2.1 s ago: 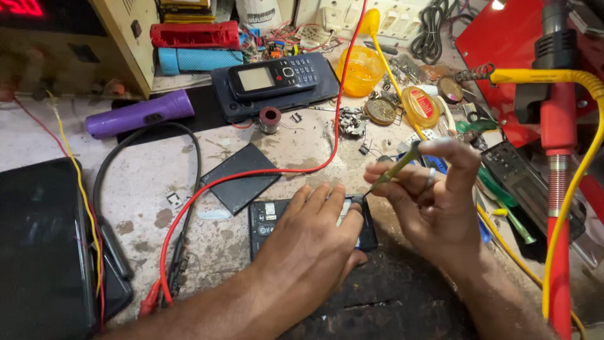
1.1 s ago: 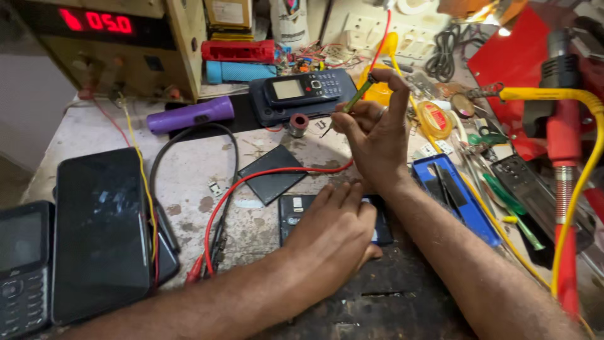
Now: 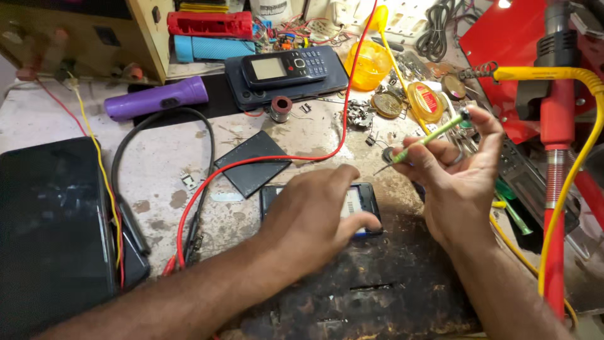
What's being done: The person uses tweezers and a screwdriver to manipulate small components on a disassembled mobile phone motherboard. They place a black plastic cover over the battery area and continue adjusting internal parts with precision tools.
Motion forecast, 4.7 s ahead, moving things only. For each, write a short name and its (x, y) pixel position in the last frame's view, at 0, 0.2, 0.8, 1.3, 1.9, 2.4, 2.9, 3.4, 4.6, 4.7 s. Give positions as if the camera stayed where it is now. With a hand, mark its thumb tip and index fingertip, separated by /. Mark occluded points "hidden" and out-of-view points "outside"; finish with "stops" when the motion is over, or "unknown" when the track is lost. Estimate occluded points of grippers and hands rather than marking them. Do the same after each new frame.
green precision screwdriver: (427, 140) (424, 148) (420, 160) (427, 164) (423, 167) (417, 155) (405, 158) (398, 149) (400, 158) (396, 154)
left hand: (377, 231)/(350, 185) (376, 209)/(361, 179) (368, 203)/(359, 200) (367, 205)/(358, 200) (369, 205)/(359, 203) (379, 237)/(354, 174) (377, 254)/(354, 166) (371, 250)/(355, 169) (372, 248)/(353, 161) (372, 248)/(353, 164)
right hand: (416, 146)/(466, 110) (417, 159)/(462, 122) (397, 174)/(460, 131) (403, 177)/(468, 142) (398, 183)/(462, 145) (395, 170)/(452, 136) (388, 174)/(435, 136) (384, 156)/(428, 127) (377, 176)/(422, 143) (380, 174)/(422, 140)

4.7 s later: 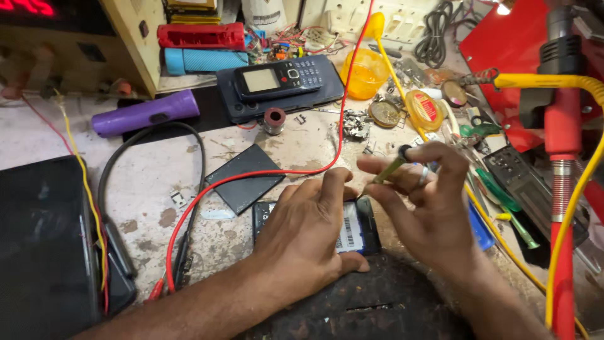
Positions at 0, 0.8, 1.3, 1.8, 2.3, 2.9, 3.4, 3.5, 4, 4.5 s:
green precision screwdriver: (389, 171) (383, 175) (469, 128) (467, 196) (496, 206) (486, 178) (426, 233) (473, 209) (457, 198) (461, 221)
blue phone back cover: (466, 212) (466, 212) (466, 212) (466, 212) (453, 207) (435, 175) (391, 183) (432, 160) (464, 178) (434, 184)
black metal tweezers: hidden hidden (406, 236) (406, 236) (406, 236) (406, 236) (406, 236) (406, 236) (406, 236) (430, 181)
opened phone with white barcode label: (317, 227) (317, 227) (317, 227) (317, 227) (317, 227) (319, 238) stops
left hand: (365, 267)/(345, 181) (363, 267)/(350, 186) (367, 268)/(358, 191) (367, 269)/(360, 194) (365, 269)/(372, 215) (362, 278)/(374, 230) (357, 280)/(365, 233) (362, 278)/(376, 227) (357, 281)/(359, 227) (356, 278)/(352, 226)
right hand: (373, 191)/(414, 158) (371, 192)/(410, 160) (438, 157)/(492, 105) (450, 210)/(461, 201) (465, 214)/(491, 203) (471, 179)/(477, 175) (443, 207)/(440, 199) (471, 188)/(477, 183) (449, 206)/(449, 194) (439, 227)/(442, 221)

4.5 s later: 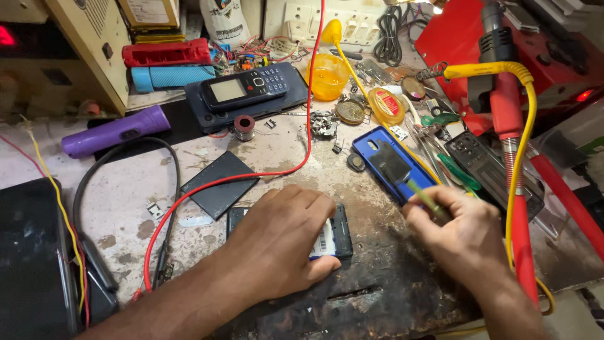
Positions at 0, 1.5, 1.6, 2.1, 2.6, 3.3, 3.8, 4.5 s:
green precision screwdriver: (428, 202) (460, 179) (442, 193) (419, 225) (403, 184) (387, 144) (413, 122) (340, 150)
blue phone back cover: (394, 168) (423, 145) stops
black metal tweezers: (393, 166) (430, 148) stops
opened phone with white barcode label: (290, 233) (292, 219) (292, 220) (296, 217) (301, 218) (314, 222) stops
left hand: (333, 267)/(324, 217) (332, 251)/(324, 189) (334, 252)/(325, 186) (337, 246)/(328, 177) (344, 255)/(336, 184) (350, 261)/(341, 187) (341, 209)/(304, 158) (329, 200)/(272, 144)
right hand: (409, 209)/(413, 204) (450, 183)/(456, 167) (435, 200)/(455, 170) (397, 241)/(456, 199) (403, 126)/(399, 95) (388, 152)/(371, 136) (390, 128)/(401, 112) (341, 153)/(320, 125)

